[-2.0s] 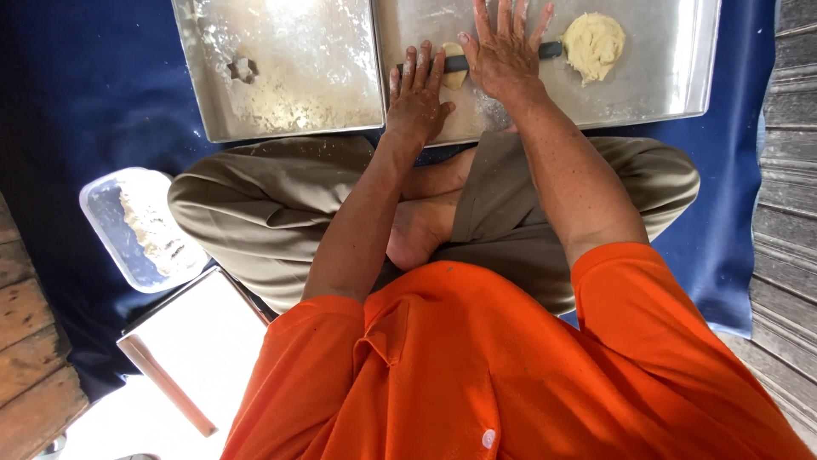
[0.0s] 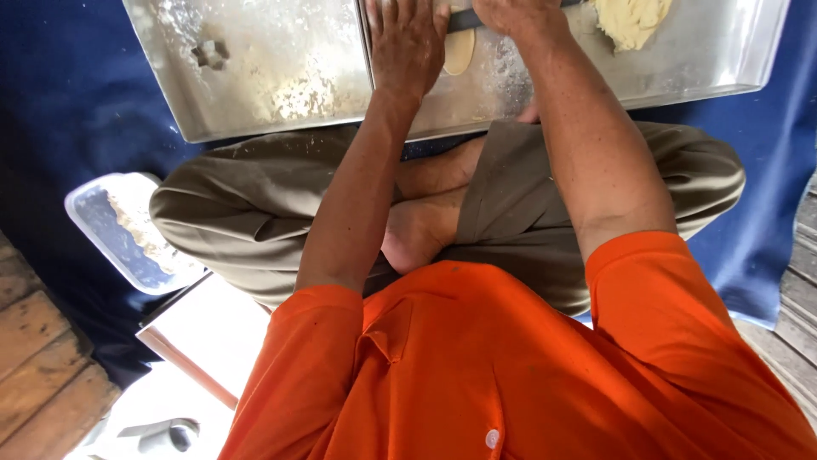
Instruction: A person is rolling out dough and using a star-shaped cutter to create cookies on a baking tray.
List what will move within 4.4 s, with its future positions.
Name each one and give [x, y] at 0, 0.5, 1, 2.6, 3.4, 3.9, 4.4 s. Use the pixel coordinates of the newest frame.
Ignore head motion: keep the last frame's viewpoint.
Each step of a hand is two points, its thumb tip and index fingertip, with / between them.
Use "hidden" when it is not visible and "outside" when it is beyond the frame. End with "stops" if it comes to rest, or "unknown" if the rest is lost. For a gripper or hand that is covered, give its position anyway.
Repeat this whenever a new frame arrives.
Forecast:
gray rolling pin: [485, 15] [484, 9] [487, 42] [496, 19] [481, 9] [482, 33] [485, 34]
left hand: [446, 12]/outside outside [447, 49]/[421, 9] [448, 7]/outside outside [430, 64]/[421, 10] [434, 81]/[440, 39]

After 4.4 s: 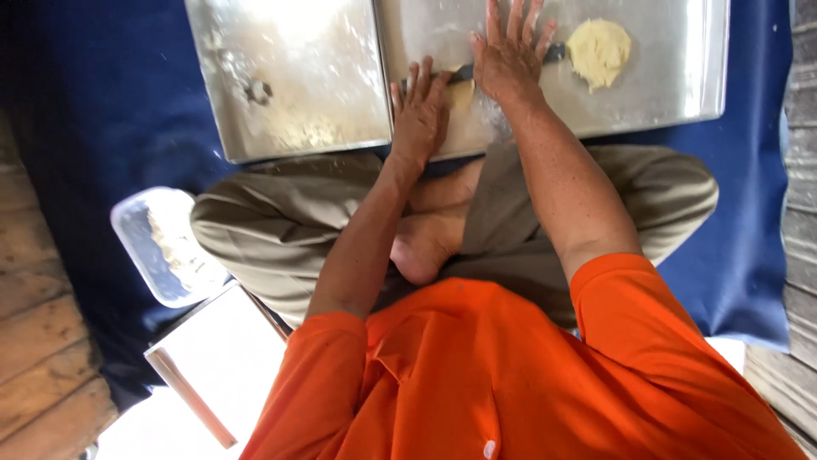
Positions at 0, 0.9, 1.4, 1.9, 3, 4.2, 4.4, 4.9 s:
gray rolling pin: [485, 69] [482, 61] [483, 64] [485, 64] [474, 102] [480, 82] [481, 92] [478, 77]
small flattened dough piece: [460, 89] [460, 89] [460, 89] [460, 89] [451, 73] stops
left hand: [441, 108]/[446, 72] [455, 101]/[448, 51] [451, 96]/[448, 55] [444, 66]/[444, 53] [441, 48]/[436, 44] [442, 90]/[423, 57] [449, 109]/[426, 76] [430, 94]/[426, 50]
right hand: [475, 40]/[496, 0] [472, 26]/outside [470, 33]/outside [471, 43]/[491, 2] [468, 108]/[478, 66] [469, 59]/[479, 18] [475, 77]/[489, 37] [461, 47]/[469, 6]

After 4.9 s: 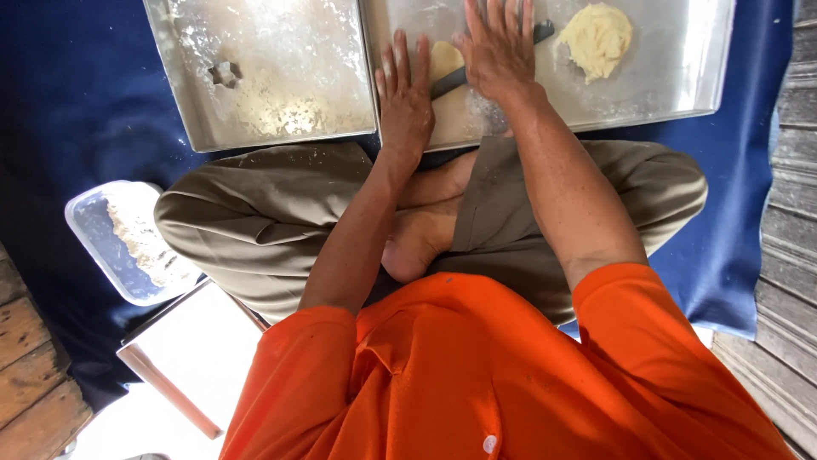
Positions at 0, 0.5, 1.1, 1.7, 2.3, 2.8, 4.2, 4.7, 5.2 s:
gray rolling pin: [475, 70] [457, 43] [485, 33] outside [547, 7] hidden [477, 12] outside outside
small flattened dough piece: [444, 61] [444, 61] [444, 61] [459, 81] [458, 79] [461, 85] [457, 24] stops
left hand: [424, 88]/[421, 41] [407, 15]/outside [418, 78]/[427, 55] [447, 51]/[448, 48] [455, 63]/[458, 47] [458, 67]/[461, 64] [433, 27]/outside outside outside

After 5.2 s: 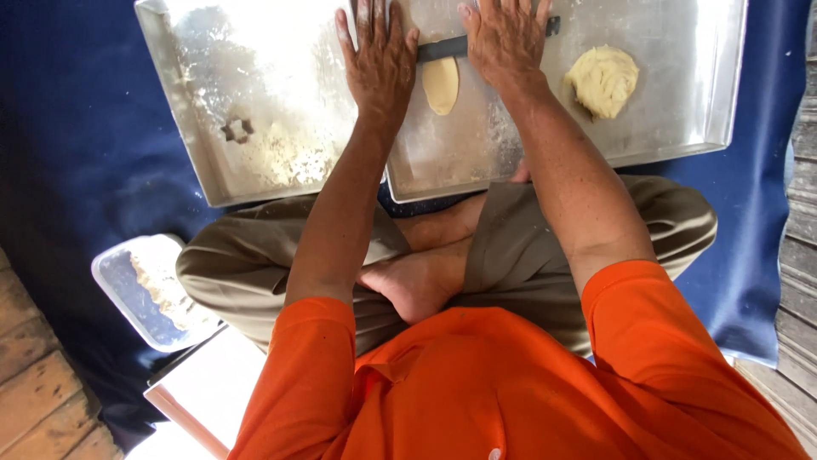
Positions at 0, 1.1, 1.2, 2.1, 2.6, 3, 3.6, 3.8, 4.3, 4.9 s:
gray rolling pin: [462, 45] [461, 50] [462, 44] [471, 7] outside outside [531, 23] stops
small flattened dough piece: [440, 79] [440, 79] [440, 79] [440, 79] [440, 79] [440, 79] [449, 76] [447, 80] [440, 84] [378, 118]
left hand: [416, 31]/outside [426, 79]/[433, 41] [427, 74]/[435, 35] [449, 98]/[444, 61] [429, 29]/[446, 14] [442, 26]/[449, 25] [452, 47]/[464, 37] [445, 44]/[449, 47] [438, 59]/[448, 61] [290, 114]/[276, 61]

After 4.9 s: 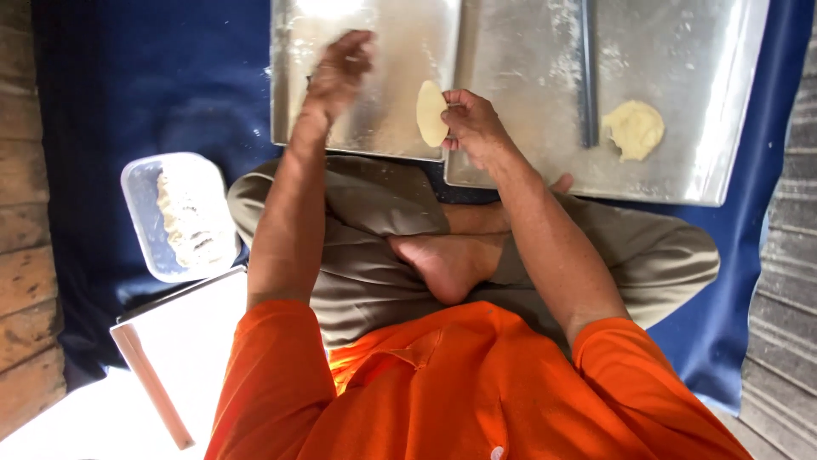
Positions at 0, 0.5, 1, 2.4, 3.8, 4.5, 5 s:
small flattened dough piece: [431, 114] [361, 92] [361, 92] [361, 92] [361, 92] [371, 89] [372, 86]
star-shaped metal cookie cutter: [300, 89] [300, 89] [300, 89] [300, 89] [359, 91] [371, 87] [371, 90]
left hand: [363, 83]/[365, 32] [256, 66]/[252, 56] [327, 88]/[320, 81] [345, 84]/[340, 91] [368, 94]/[356, 68] [379, 100]/[370, 94] [370, 93]/[361, 93]
right hand: [442, 117]/[437, 104] [388, 105]/[392, 90] [497, 141]/[493, 131] [387, 80]/[393, 82] [389, 80]/[392, 80] [385, 71]/[384, 73] [382, 66]/[382, 65]

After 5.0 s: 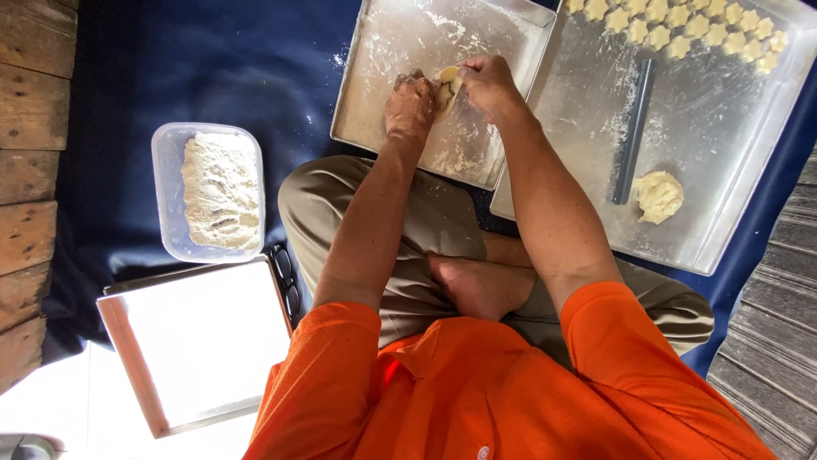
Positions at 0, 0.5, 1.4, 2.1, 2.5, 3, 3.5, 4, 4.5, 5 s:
small flattened dough piece: [448, 89] [434, 90] [430, 117] [420, 123] [423, 122] [423, 126] [423, 135] [399, 157] stops
star-shaped metal cookie cutter: [443, 92] [435, 93] [444, 97] [437, 93] [440, 94] [448, 91] [452, 124] [472, 164] [488, 182] [474, 179]
star-shaped dough cookie: hidden hidden [443, 95] [437, 91] [440, 93] [447, 90] [452, 122] [469, 156] [484, 174] [480, 177]
left hand: [432, 91]/[421, 87] [432, 110]/[432, 62] [442, 112]/[403, 127] [411, 122]/[412, 106] [419, 122]/[411, 106] [421, 126]/[414, 111] [429, 105]/[431, 106] [455, 154]/[458, 154] [475, 175]/[473, 176] [477, 166]/[474, 167]
right hand: [462, 72]/[459, 70] [459, 108]/[435, 89] [457, 89]/[461, 90] [438, 104]/[448, 76] [437, 108]/[441, 80] [441, 99]/[450, 81] [444, 138]/[459, 112] [465, 166]/[474, 140] [476, 179]/[472, 161] [492, 168]/[479, 150]

